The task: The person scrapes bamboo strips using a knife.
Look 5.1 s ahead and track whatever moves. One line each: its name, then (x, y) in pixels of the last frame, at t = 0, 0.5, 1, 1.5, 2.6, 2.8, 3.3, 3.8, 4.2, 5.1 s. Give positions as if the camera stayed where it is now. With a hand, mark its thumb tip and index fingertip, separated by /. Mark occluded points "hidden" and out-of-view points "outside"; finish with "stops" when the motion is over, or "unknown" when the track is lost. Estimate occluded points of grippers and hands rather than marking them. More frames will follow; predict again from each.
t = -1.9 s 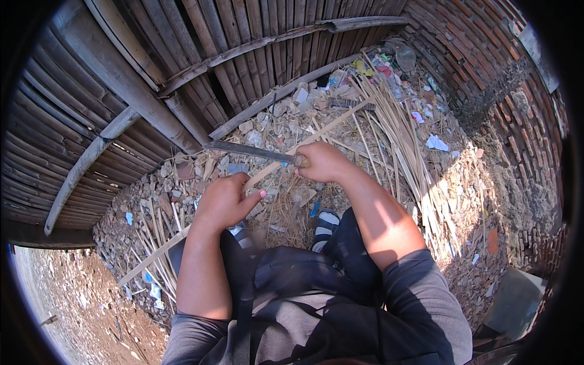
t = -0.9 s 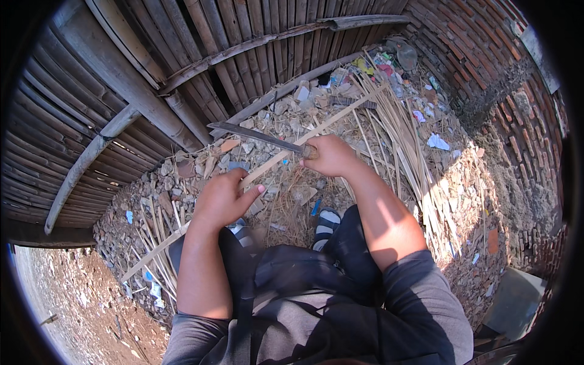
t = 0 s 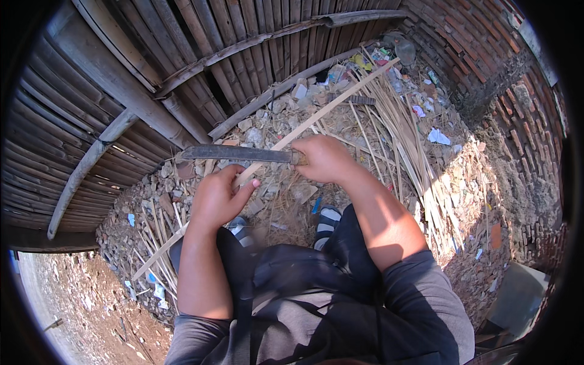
long knife with wooden handle: (251, 154) (258, 133) (293, 97) (284, 102) (261, 128) (257, 136) (272, 121) (267, 134) stops
right hand: (297, 167)/(298, 151) (300, 159)/(301, 143) (315, 140)/(321, 128) (312, 145)/(317, 130) (299, 155)/(302, 141) (297, 160)/(301, 145) (306, 152)/(312, 139) (301, 160)/(305, 146) stops

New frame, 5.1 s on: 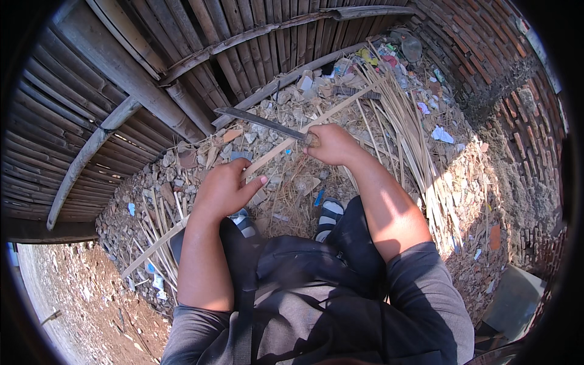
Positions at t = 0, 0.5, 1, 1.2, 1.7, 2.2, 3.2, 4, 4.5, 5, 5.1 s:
long knife with wooden handle: (272, 125) (271, 125) (270, 126) (270, 126) (279, 120) (292, 101) (302, 86) (252, 133) (265, 111) (296, 84) (275, 93)
long thin bamboo strip: (261, 162) (261, 163) (261, 163) (261, 163) (262, 160) (260, 152) (261, 150) (254, 149) (256, 148) (260, 138) (258, 133)
left hand: (265, 181)/(247, 171) (265, 182)/(248, 171) (265, 182)/(248, 171) (265, 183)/(248, 171) (264, 179)/(248, 169) (262, 173)/(246, 164) (260, 172)/(246, 166) (257, 169)/(242, 164) (257, 170)/(243, 165) (253, 167)/(240, 164) (247, 166)/(236, 164)
right hand: (306, 151)/(311, 138) (307, 152)/(311, 141) (308, 153)/(311, 141) (309, 154)/(311, 141) (311, 149)/(317, 134) (321, 137)/(331, 126) (326, 127)/(332, 115) (305, 149)/(305, 132) (307, 145)/(310, 129) (316, 128)/(323, 115) (307, 134)/(314, 122)

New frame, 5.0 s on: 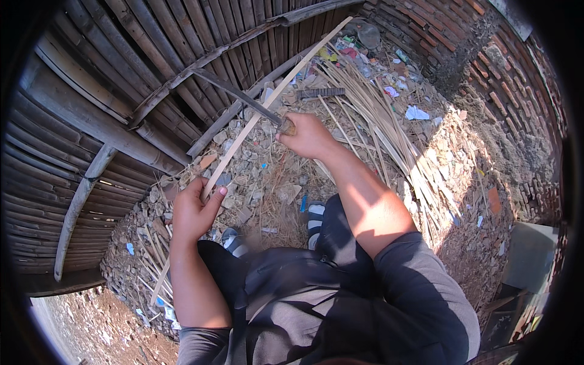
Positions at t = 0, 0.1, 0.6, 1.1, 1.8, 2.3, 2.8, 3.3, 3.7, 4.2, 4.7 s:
long knife with wooden handle: (249, 101) (230, 115) (237, 116) (306, 81) (384, 46) (377, 65) (266, 80) (228, 107) (210, 103) (207, 115) (236, 128)
long thin bamboo strip: (224, 162) (221, 157) (231, 142) (182, 210) (143, 295) (118, 159) (218, 130) (213, 104) (204, 104) (208, 100) (229, 116)
left hand: (224, 190)/(212, 190) (218, 190)/(209, 190) (216, 177)/(206, 179) (178, 240)/(167, 238) (156, 331)/(156, 332) (118, 193)/(120, 192) (195, 144)/(192, 149) (182, 137)/(179, 145) (177, 139)/(173, 146) (172, 140)/(166, 145) (196, 151)/(188, 159)
right hand: (276, 139)/(282, 125) (269, 146)/(274, 133) (281, 152)/(284, 135) (322, 133)/(324, 119) (351, 100)/(357, 102) (337, 91)/(345, 94) (295, 127)/(302, 114) (278, 144)/(279, 132) (266, 140)/(264, 130) (257, 145)/(250, 134) (287, 156)/(282, 145)

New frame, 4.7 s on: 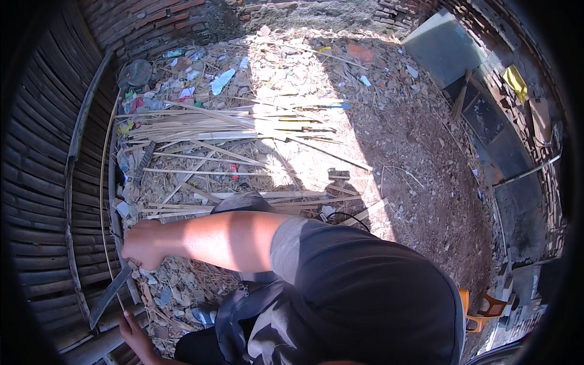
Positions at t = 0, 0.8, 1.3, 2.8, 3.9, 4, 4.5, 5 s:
long knife with wooden handle: (110, 292) (108, 254) (119, 276) (127, 291) (96, 215) (94, 205) (94, 209) (97, 222)
long thin bamboo strip: (110, 272) (124, 293) (126, 289) (122, 282) (117, 296) stops
right hand: (146, 266)/(138, 262) (143, 249)/(137, 236) (151, 257)/(139, 245) (151, 266)/(143, 252) (135, 230)/(131, 215) (131, 229)/(129, 212) (133, 225)/(129, 210) (139, 234)/(132, 217)

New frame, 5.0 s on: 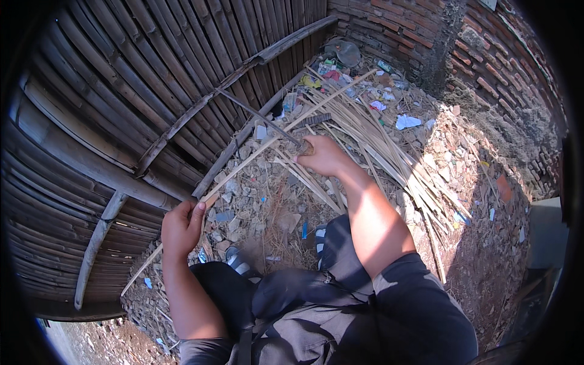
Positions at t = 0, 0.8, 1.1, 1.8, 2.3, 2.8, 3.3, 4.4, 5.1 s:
long knife with wooden handle: (267, 121) (231, 169) (266, 121) (230, 170) (243, 148) (254, 135) (267, 122) (237, 158) (281, 107)
long thin bamboo strip: (224, 181) (233, 183) (232, 179) (237, 184) (238, 180) (233, 178) (233, 179) (228, 178) (218, 176)
left hand: (207, 203)/(199, 212) (212, 201)/(204, 212) (209, 201)/(200, 213) (214, 204)/(207, 217) (217, 204)/(208, 216) (214, 202)/(205, 216) (212, 203)/(203, 217) (207, 203)/(198, 218) (194, 205)/(185, 219)
right hand: (293, 165)/(296, 149) (283, 183)/(281, 166) (286, 164)/(291, 151) (274, 191)/(283, 175) (282, 179)/(286, 163) (285, 176)/(287, 162) (291, 161)/(295, 148) (285, 177)/(286, 158) (297, 157)/(299, 146)

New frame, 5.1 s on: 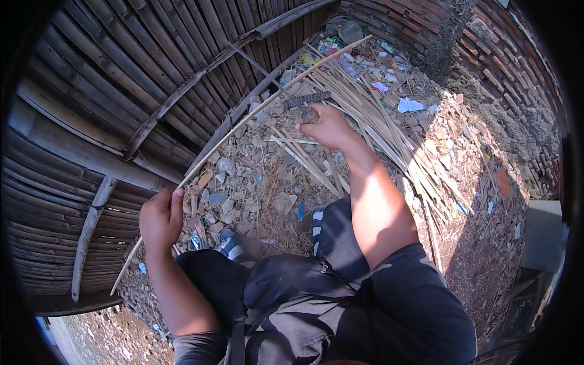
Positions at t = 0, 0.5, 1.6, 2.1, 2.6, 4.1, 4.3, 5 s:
long knife with wooden handle: (276, 83) (279, 75) (356, 73) (331, 75) (342, 76) (371, 175) (386, 162) (398, 167)
long thin bamboo strip: (207, 157) (206, 154) (166, 243) (230, 345) hidden hidden hidden hidden
left hand: (182, 189)/(173, 205) (181, 186)/(174, 195) (159, 286)/(160, 292) (236, 358)/(225, 359) (148, 194)/(144, 187) (211, 178)/(207, 174) stops
right hand: (292, 136)/(295, 125) (292, 130)/(297, 118) (334, 102)/(338, 104) (320, 106)/(325, 106) (327, 105)/(333, 106) (379, 201)/(384, 198) (388, 190)/(395, 187) (408, 191)/(411, 187)

